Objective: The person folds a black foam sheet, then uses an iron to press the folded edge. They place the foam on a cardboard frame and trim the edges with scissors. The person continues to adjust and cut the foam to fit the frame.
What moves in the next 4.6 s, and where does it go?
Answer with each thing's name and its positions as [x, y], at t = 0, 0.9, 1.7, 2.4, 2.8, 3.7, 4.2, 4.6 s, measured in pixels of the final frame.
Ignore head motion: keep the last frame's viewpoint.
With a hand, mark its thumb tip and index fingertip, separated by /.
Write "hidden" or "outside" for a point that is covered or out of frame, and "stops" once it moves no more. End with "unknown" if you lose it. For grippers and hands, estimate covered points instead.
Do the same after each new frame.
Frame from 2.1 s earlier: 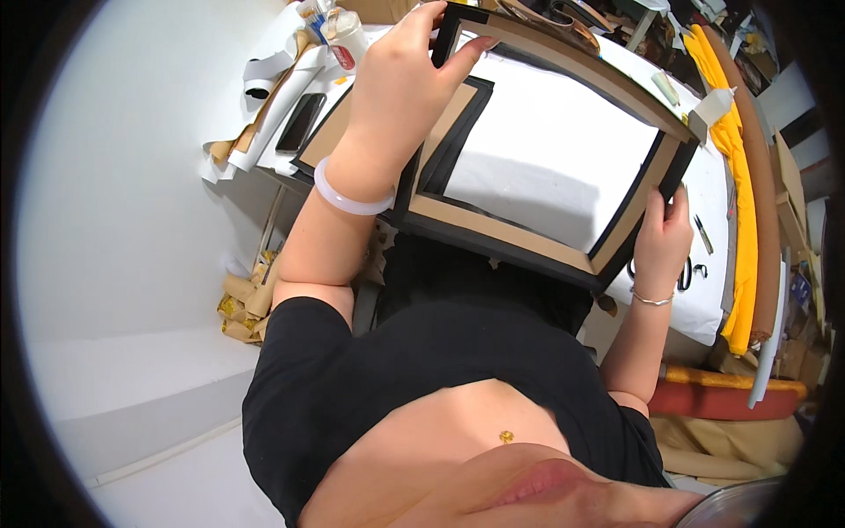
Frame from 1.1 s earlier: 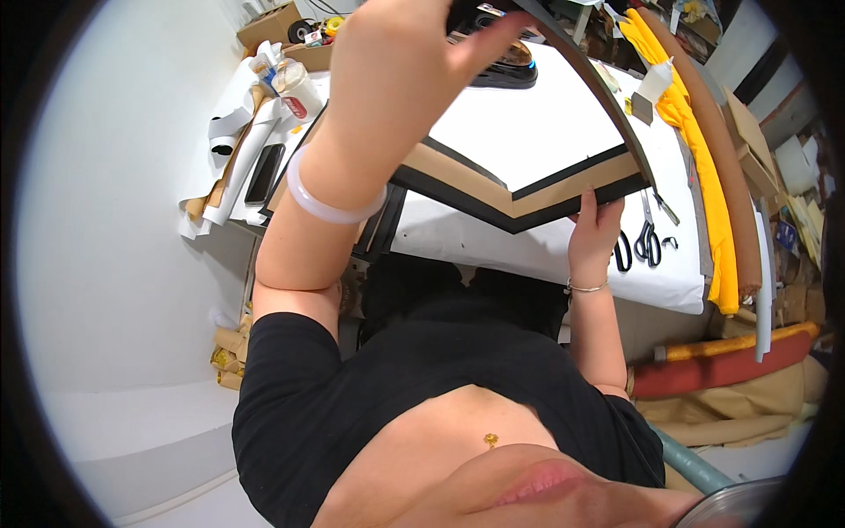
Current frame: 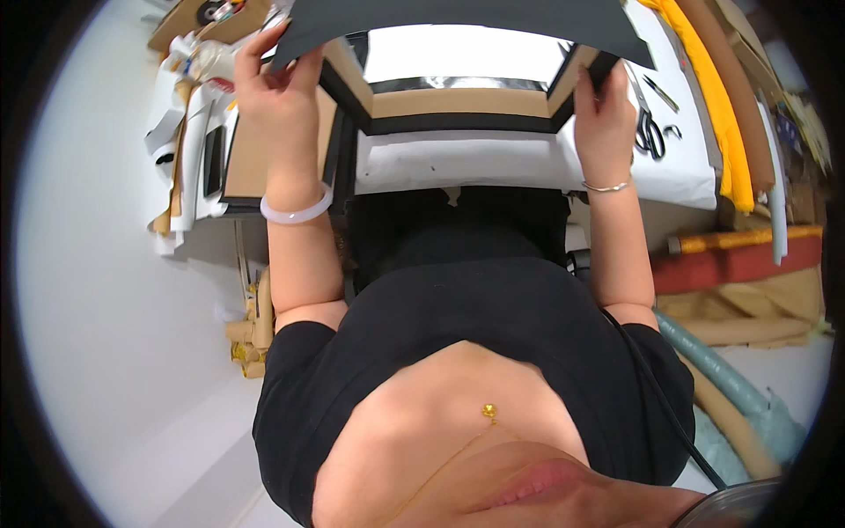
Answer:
black foam-covered cardboard frame: [459, 103] [412, 112] [414, 120] [420, 107] [438, 91] [449, 109] [493, 110] [481, 111]
left hand: [316, 42]/[280, 27] [368, 59]/[313, 29] [330, 48]/[332, 41] [385, 49]/[300, 18] [373, 58]/[300, 56] [329, 54]/[307, 32] [327, 28]/[330, 33] [332, 25]/[324, 36]
right hand: [575, 75]/[606, 53] [370, 42]/[356, 17] [333, 39]/[359, 22] [340, 22]/[377, 10] outside [648, 129]/[658, 125] [373, 65]/[386, 46] [366, 52]/[379, 43]

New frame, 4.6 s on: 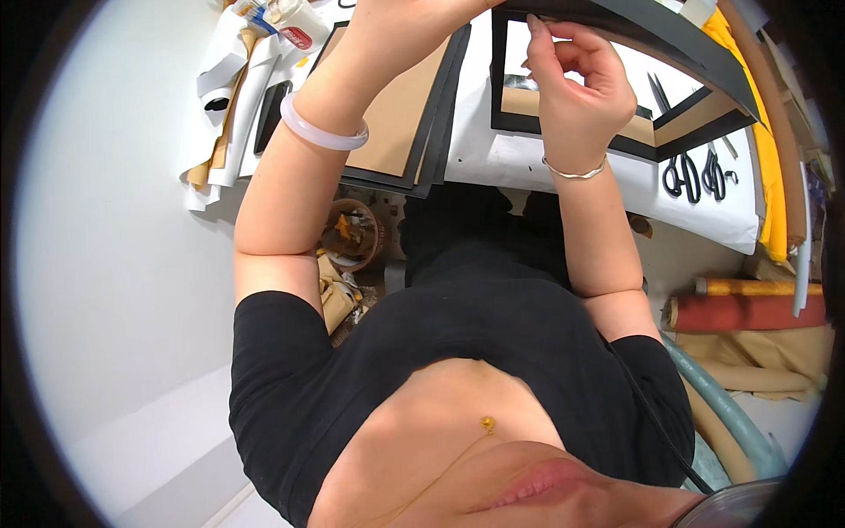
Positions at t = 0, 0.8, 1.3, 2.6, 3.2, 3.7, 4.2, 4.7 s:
black foam-covered cardboard frame: [634, 125] [596, 113] [565, 104] [579, 54] [604, 105] [607, 110] [614, 117] [626, 119]
left hand: outside outside [509, 16]/[497, 8] [472, 8]/[501, 0] [490, 9]/[501, 0] [488, 3]/[498, 2] [500, 25]/[497, 4] [506, 13]/outside
right hand: [528, 31]/[545, 27] [528, 26]/[534, 32] [613, 75]/[597, 77] [543, 47]/[541, 44] [524, 46]/[529, 24] [524, 47]/[525, 30] [518, 49]/[518, 37] [703, 134]/[669, 96]

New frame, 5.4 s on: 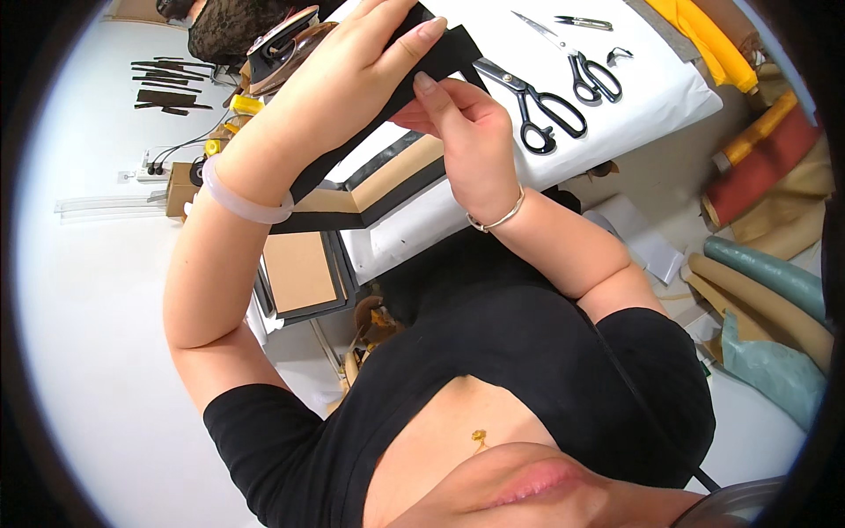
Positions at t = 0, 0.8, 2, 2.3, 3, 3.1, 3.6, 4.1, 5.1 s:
black foam-covered cardboard frame: [396, 172] [400, 177] [399, 165] [388, 179] [393, 164] [392, 159] [392, 145] [387, 140] [377, 147]
black-handled scissors with silver blades: [577, 59] [577, 59] [575, 53] [571, 52] [588, 118] [538, 139] [496, 104] [495, 97] [509, 101]
left hand: [432, 35]/outside [450, 54]/outside [432, 48]/outside [428, 54]/outside [380, 0]/outside outside outside outside [355, 16]/outside
right hand: [421, 82]/[404, 98] [424, 86]/[399, 94] [600, 83]/[602, 66] [596, 88]/[602, 69] [596, 192]/[590, 163] [563, 226]/[558, 183] [515, 182]/[516, 143] [508, 173]/[517, 139] [520, 181]/[533, 152]

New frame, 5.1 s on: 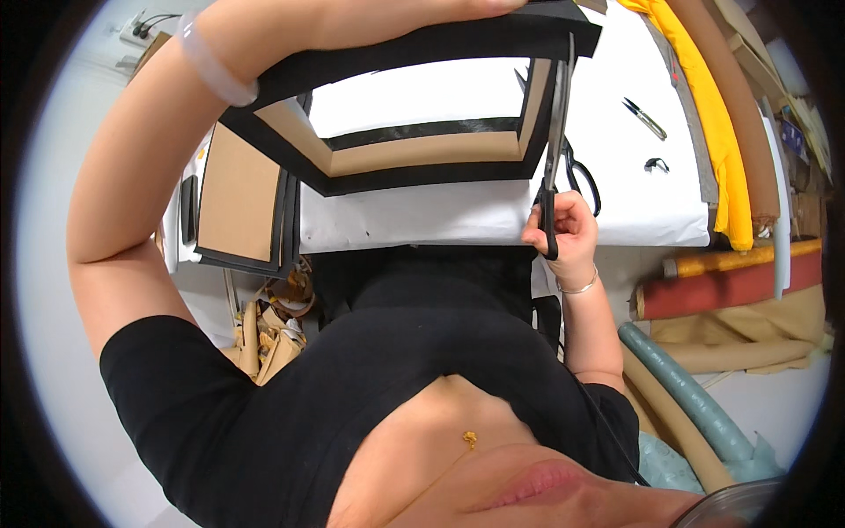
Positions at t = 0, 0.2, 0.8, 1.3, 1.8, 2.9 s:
black foam-covered cardboard frame: [422, 150] [399, 163] [340, 174] [312, 176] [299, 171] [306, 168]
black-handled scissors with silver blades: [553, 158] [561, 156] [522, 172] [349, 178] [327, 162] [342, 163]
left hand: [523, 1]/outside [350, 42]/outside [239, 38]/[305, 14] [224, 42]/[296, 11] [218, 45]/[289, 14] [223, 53]/[285, 31]
right hand: [519, 235]/[543, 213] [522, 237]/[545, 214] [478, 246]/[505, 216] [337, 251]/[369, 218] [307, 233]/[340, 205] [325, 229]/[351, 211]

